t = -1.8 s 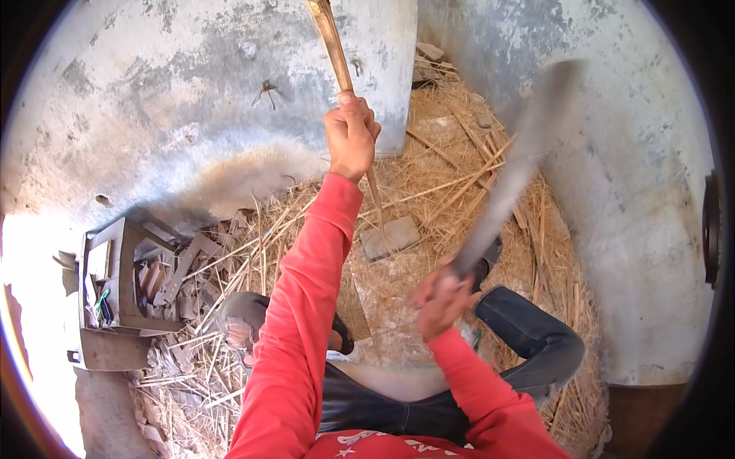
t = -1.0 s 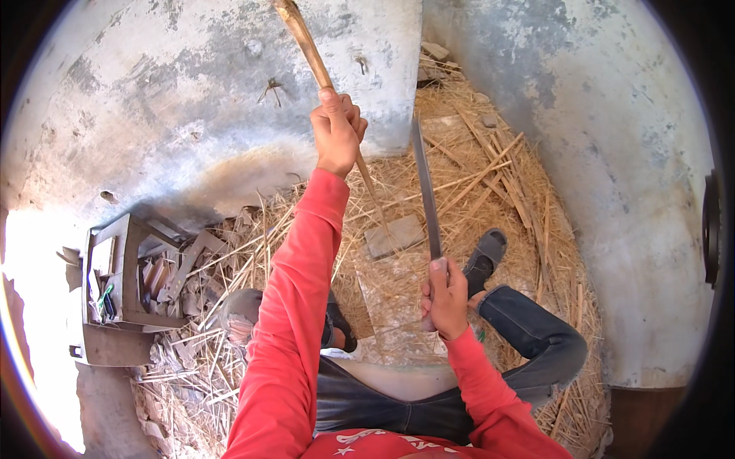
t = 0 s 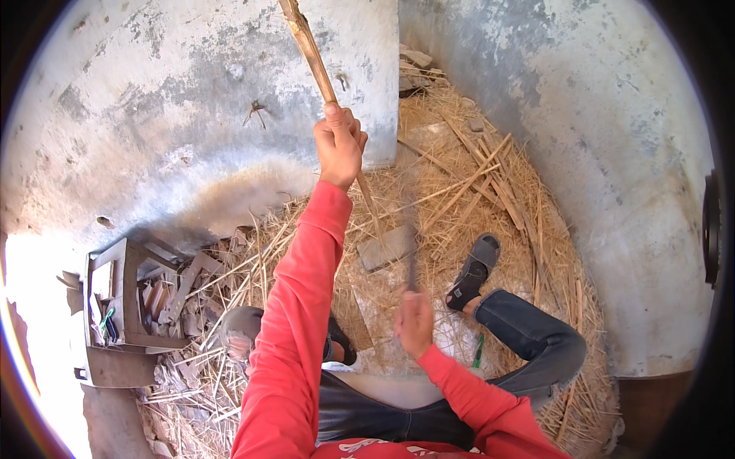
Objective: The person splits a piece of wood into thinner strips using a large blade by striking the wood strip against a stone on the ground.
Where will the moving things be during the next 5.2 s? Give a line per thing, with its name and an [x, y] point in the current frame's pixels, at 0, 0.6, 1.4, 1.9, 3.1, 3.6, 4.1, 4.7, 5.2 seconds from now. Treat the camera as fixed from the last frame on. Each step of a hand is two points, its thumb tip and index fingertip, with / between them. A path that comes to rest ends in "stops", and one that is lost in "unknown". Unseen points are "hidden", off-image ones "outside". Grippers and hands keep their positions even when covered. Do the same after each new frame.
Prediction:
left hand: [325, 103]/[339, 138] [298, 114]/[318, 147] [345, 97]/[358, 132] [301, 105]/[318, 139] [307, 109]/[326, 142] [279, 110]/[301, 141] [291, 117]/[314, 148] [289, 123]/[311, 154] [312, 133]/[330, 163]
right hand: [406, 299]/[403, 295] [468, 252]/[463, 232] [514, 247]/[477, 254] [451, 281]/[437, 302] [508, 86]/[497, 92] [413, 266]/[417, 274] [473, 279]/[429, 275] [428, 285]/[418, 291] [484, 226]/[470, 253]

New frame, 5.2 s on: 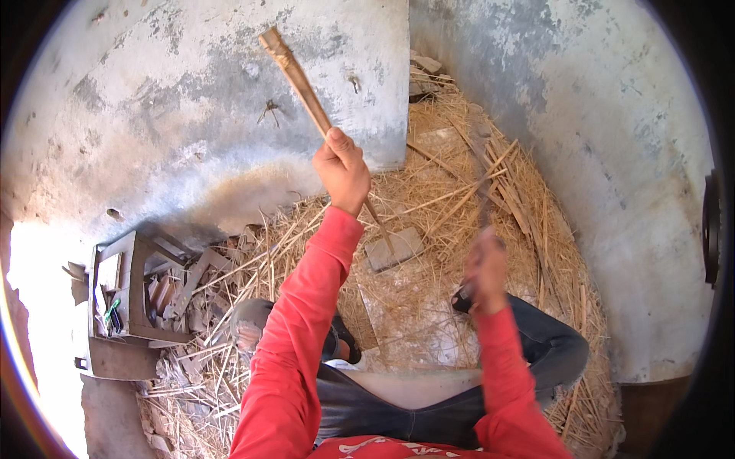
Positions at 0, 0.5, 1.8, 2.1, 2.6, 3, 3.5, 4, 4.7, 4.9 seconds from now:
left hand: [332, 128]/[348, 158] [311, 123]/[328, 151] [327, 110]/[339, 143] [349, 108]/[358, 143] [366, 110]/[375, 145] [351, 112]/[365, 143] [363, 114]/[371, 146] [362, 116]/[371, 141] [347, 119]/[357, 148] [356, 118]/[365, 146]
right hand: [493, 226]/[479, 252] [430, 136]/[432, 143] [402, 274]/[412, 279] [393, 321]/[398, 325] [408, 283]/[412, 291] [423, 270]/[431, 275] [395, 303]/[398, 306] [404, 325]/[404, 332] [406, 300]/[405, 311] [426, 264]/[431, 272]

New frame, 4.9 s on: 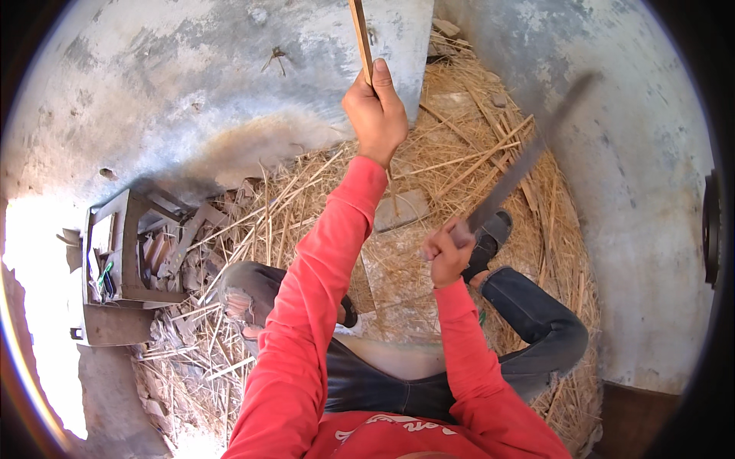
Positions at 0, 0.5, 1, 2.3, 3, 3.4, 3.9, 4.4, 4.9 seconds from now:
left hand: [379, 63]/[386, 94] [385, 67]/[389, 101] [405, 70]/[404, 105] [350, 68]/[357, 101] [335, 82]/[348, 112] [339, 90]/[353, 123] [365, 83]/[380, 124] [372, 66]/[382, 104] [364, 65]/[379, 99]
right hand: [438, 229]/[442, 239] [410, 259]/[413, 264] [401, 287]/[404, 292] [398, 282]/[400, 286] [399, 272]/[395, 280] [407, 270]/[405, 277] [430, 271]/[436, 259] [425, 268]/[435, 241] [476, 253]/[503, 220]

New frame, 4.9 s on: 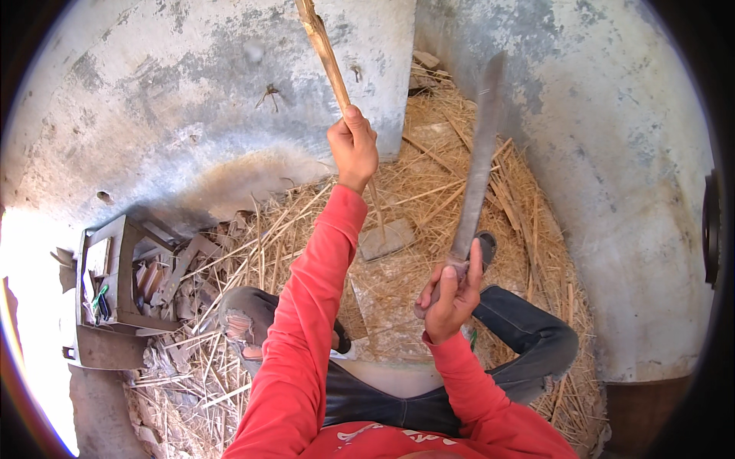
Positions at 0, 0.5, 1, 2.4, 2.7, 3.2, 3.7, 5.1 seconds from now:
left hand: [346, 107]/[360, 137] [358, 103]/[369, 135] [338, 107]/[351, 138] [159, 214]/[184, 210] [237, 182]/[263, 184] [413, 228]/[420, 207] [406, 227]/[409, 211] [324, 162]/[304, 157]
right hand: [453, 267]/[475, 235] [423, 282]/[435, 262] [450, 273]/[474, 249] [462, 203]/[453, 201] [500, 193]/[491, 191] [442, 208]/[439, 199] [450, 197]/[449, 197] [389, 311]/[391, 314]

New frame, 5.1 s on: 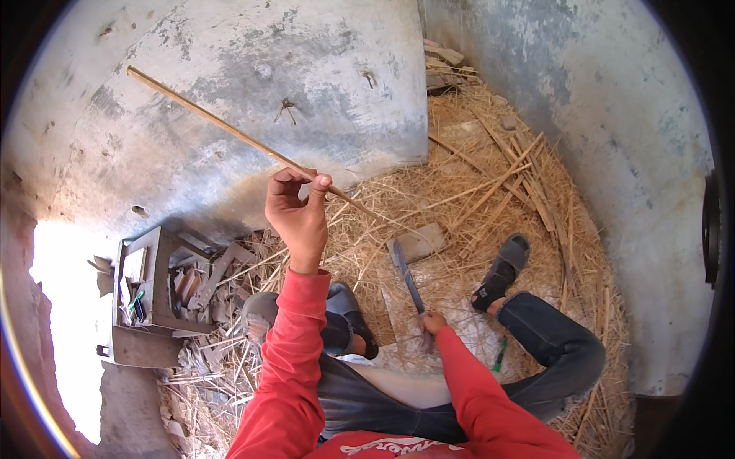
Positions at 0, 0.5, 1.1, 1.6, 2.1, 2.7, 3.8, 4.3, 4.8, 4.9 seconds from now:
left hand: [327, 175]/[307, 172] [370, 174]/[349, 175] [287, 94]/[301, 79] [286, 68]/[315, 91] [354, 42]/[372, 70] [332, 44]/[352, 75] [356, 70]/[370, 101] [328, 79]/[351, 103] [321, 77]/[343, 98] [328, 73]/[349, 95]
right hand: [420, 317]/[422, 320] [450, 321]/[453, 335] [443, 342]/[447, 350] [485, 330]/[488, 314] [468, 286]/[481, 247] [466, 276]/[471, 248] [452, 309]/[460, 281] [499, 270]/[519, 224] [476, 268]/[485, 239] [509, 257]/[529, 218]

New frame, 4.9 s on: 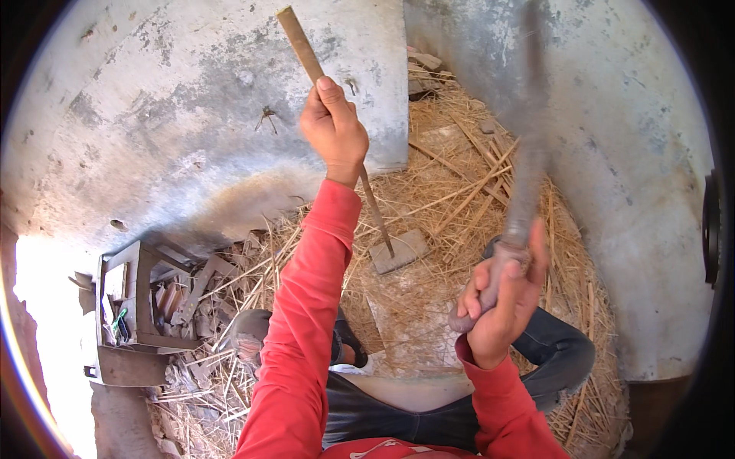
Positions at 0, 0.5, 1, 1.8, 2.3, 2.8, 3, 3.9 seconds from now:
left hand: [321, 81]/[342, 104] [296, 84]/[318, 109] [300, 82]/[322, 109] [299, 82]/[322, 109] [309, 74]/[330, 104] [304, 78]/[324, 107] [314, 77]/[333, 104] [264, 98]/[287, 119]
right hand: [506, 267]/[522, 227] [449, 281]/[455, 256] [414, 322]/[420, 310] [415, 307]/[418, 295] [413, 310]/[414, 312] [429, 287]/[422, 289] [415, 296]/[414, 312] [420, 278]/[412, 293]

